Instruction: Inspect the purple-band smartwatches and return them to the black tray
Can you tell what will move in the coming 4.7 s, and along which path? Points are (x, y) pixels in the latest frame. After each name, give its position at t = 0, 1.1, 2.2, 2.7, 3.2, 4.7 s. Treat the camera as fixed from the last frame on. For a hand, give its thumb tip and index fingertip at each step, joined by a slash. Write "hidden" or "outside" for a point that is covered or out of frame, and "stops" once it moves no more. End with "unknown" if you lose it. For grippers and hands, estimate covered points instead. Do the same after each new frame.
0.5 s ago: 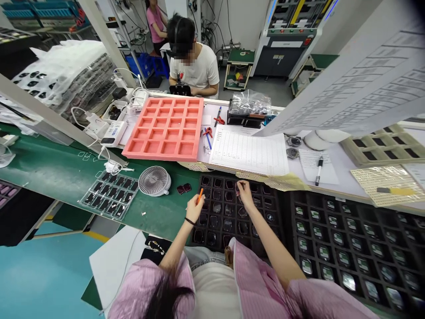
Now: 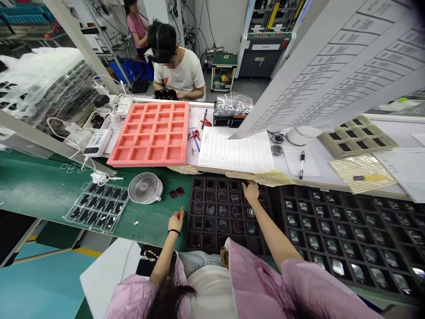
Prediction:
orange pry tool: (181, 212) (219, 200) (224, 199) (219, 202) (220, 203) (209, 189)
purple smartwatch: (246, 186) (224, 196) (220, 206) (223, 198) (224, 199) (245, 187)
left hand: (183, 212)/(182, 217) (219, 200)/(220, 211) (222, 200)/(220, 213) (219, 203)/(219, 216) (219, 203)/(219, 216) (208, 193)/(208, 193)
right hand: (241, 181)/(244, 180) (221, 187)/(222, 193) (212, 195)/(214, 204) (220, 190)/(223, 199) (219, 190)/(220, 197) (257, 185)/(260, 188)

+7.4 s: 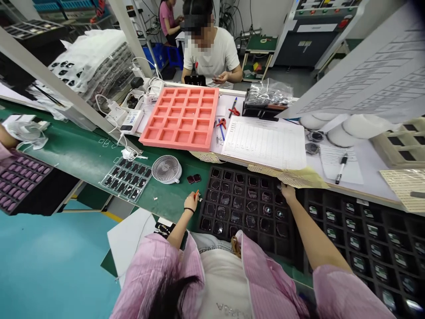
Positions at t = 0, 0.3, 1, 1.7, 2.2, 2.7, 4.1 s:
orange pry tool: (197, 194) (196, 198) (215, 192) (251, 195) (250, 194) (225, 184) (246, 191)
purple smartwatch: (280, 199) (279, 195) (273, 192) (262, 193) (260, 194) (255, 194) (286, 200)
purple smartwatch: (266, 197) (266, 197) (266, 197) hidden hidden hidden (252, 190)
left hand: (198, 194)/(196, 198) (200, 199)/(195, 198) (213, 193)/(215, 195) (249, 195)/(248, 206) (252, 196)/(246, 207) (229, 185)/(225, 194) (247, 192)/(243, 202)

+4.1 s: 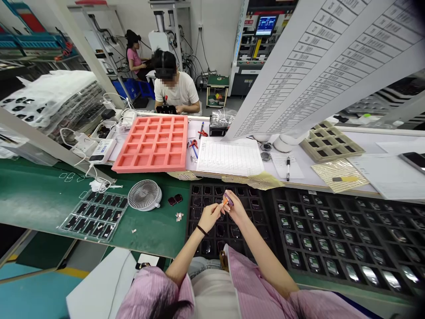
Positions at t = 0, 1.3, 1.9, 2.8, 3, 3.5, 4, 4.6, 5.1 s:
orange pry tool: (224, 202) (216, 205) (178, 213) (221, 205) (219, 205) (218, 207) (188, 204) (188, 208) (208, 204)
purple smartwatch: (228, 200) (222, 210) (244, 202) stops
purple smartwatch: (232, 204) (232, 204) (232, 204) (225, 201) (224, 202) (223, 205) (231, 197) (231, 201) (232, 204)
left hand: (224, 203)/(223, 214) (222, 206)/(218, 215) (180, 212)/(180, 217) (222, 204)/(222, 215) (220, 204)/(220, 216) (218, 204)/(218, 217) (193, 205)/(191, 214) (187, 210)/(190, 211) (207, 205)/(209, 213)
right hand: (226, 191)/(227, 196) (219, 203)/(219, 204) (241, 200)/(241, 202) (222, 195)/(221, 196) (221, 195)/(222, 197) (219, 197)/(220, 203) (228, 194)/(229, 196) (221, 201)/(222, 201) (214, 196)/(214, 196)

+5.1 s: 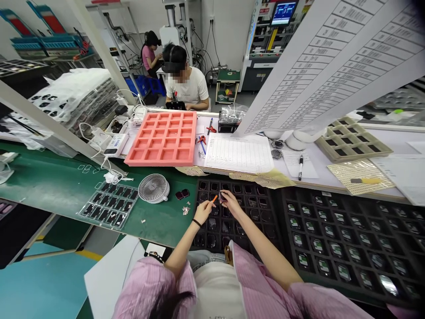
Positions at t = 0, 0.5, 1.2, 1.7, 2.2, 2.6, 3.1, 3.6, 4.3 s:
orange pry tool: (214, 199) (220, 198) (220, 203) (213, 201) (192, 200) (187, 209) (204, 200) (215, 200) (216, 201)
left hand: (213, 201)/(215, 208) (218, 200)/(220, 208) (220, 203)/(219, 213) (217, 202)/(215, 212) (196, 201)/(193, 210) (190, 206)/(190, 211) (205, 201)/(206, 206) (216, 200)/(217, 210) (217, 201)/(217, 212)
right hand: (221, 192)/(220, 193) (222, 189)/(223, 195) (221, 190)/(224, 202) (219, 197)/(222, 204) (225, 192)/(225, 192) (218, 197)/(218, 197) (210, 192)/(211, 193) (216, 189)/(216, 192) (217, 190)/(219, 197)

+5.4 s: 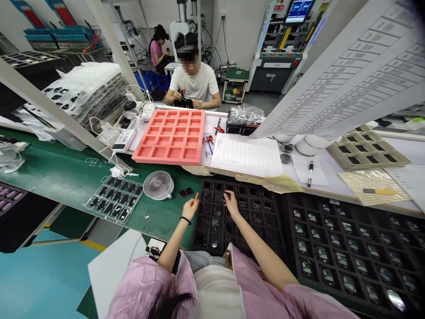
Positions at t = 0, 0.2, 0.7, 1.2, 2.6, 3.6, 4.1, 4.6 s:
orange pry tool: (194, 205) (190, 206) (187, 209) (209, 200) (220, 202) (191, 199) (184, 208) (198, 208)
purple smartwatch: (207, 197) (207, 197) (206, 198) (213, 194) (225, 199) (214, 195) (206, 197) (206, 197)
right hand: (224, 195)/(225, 193) (219, 196)/(219, 196) (204, 195)/(207, 197) (212, 191)/(211, 190) (221, 190)/(223, 197) (211, 191)/(212, 191) (206, 206)/(207, 206) (206, 206)/(207, 205)

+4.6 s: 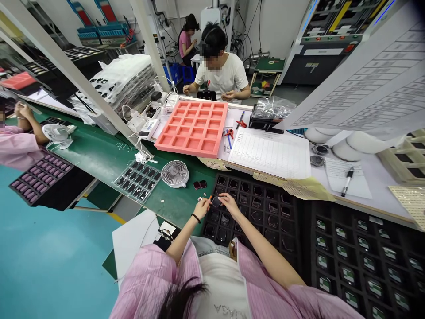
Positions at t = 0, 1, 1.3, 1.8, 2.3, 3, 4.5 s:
orange pry tool: (210, 198) (222, 199) (221, 197) (222, 199) (220, 199) (198, 195) (227, 199)
purple smartwatch: (217, 200) (226, 197) (227, 200) (226, 199) (225, 200) (217, 200) hidden
left hand: (211, 197)/(210, 204) (223, 197)/(222, 207) (222, 195)/(221, 206) (223, 196)/(222, 207) (220, 195)/(220, 206) (202, 197)/(199, 199) (227, 199)/(226, 209)
right hand: (218, 197)/(219, 197) (223, 189)/(224, 192) (221, 190)/(224, 198) (223, 189)/(225, 195) (221, 189)/(225, 198) (216, 196)/(216, 196) (230, 190)/(231, 195)

